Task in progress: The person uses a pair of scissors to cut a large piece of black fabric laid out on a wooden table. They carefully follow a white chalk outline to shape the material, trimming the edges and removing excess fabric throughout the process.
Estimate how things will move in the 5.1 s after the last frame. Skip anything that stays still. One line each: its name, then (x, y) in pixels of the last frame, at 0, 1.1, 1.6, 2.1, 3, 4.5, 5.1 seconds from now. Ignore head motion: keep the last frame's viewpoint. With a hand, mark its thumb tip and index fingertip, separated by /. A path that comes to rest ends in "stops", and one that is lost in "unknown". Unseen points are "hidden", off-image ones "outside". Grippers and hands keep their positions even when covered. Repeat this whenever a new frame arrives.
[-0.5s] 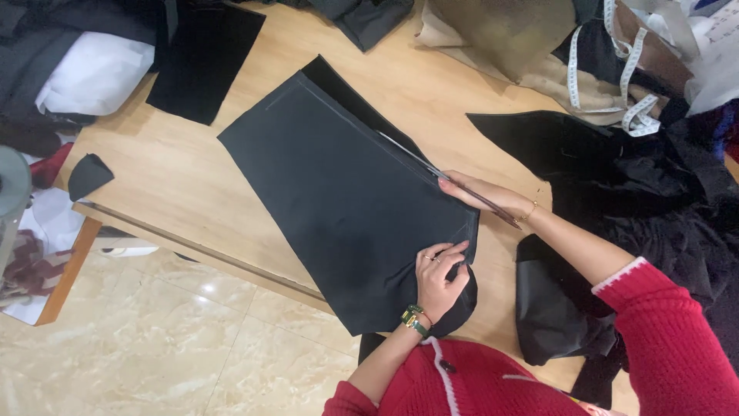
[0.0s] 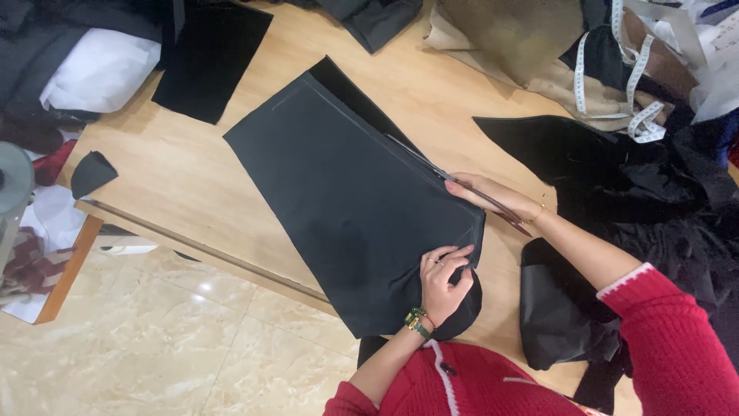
large metal tailor's scissors: (451, 179) (404, 144) (389, 134) (382, 127) (371, 120) (364, 120) (533, 186)
left hand: (468, 269)/(468, 266) (466, 271)/(465, 270) (462, 270)/(464, 270) (461, 269)/(463, 268) (343, 148)/(345, 137) (309, 90)/(306, 73) (311, 84)/(304, 64)
right hand: (446, 182)/(440, 183) (397, 143)/(399, 151) (380, 134)/(399, 152) (370, 125)/(388, 146) (359, 121)/(369, 135) (352, 113)/(359, 131) (514, 210)/(541, 197)

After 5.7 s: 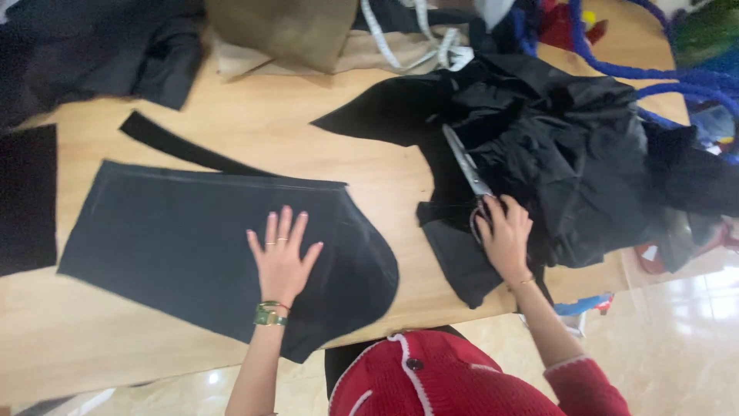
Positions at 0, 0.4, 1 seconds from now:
large black fabric piece with chalk outline: (231, 248) (253, 236) (285, 229)
left hand: (320, 245)/(306, 215) (327, 190)/(299, 173) (418, 240)/(419, 224)
right hand: (479, 219)/(487, 197) (481, 210)/(487, 201) (629, 246)/(633, 241)

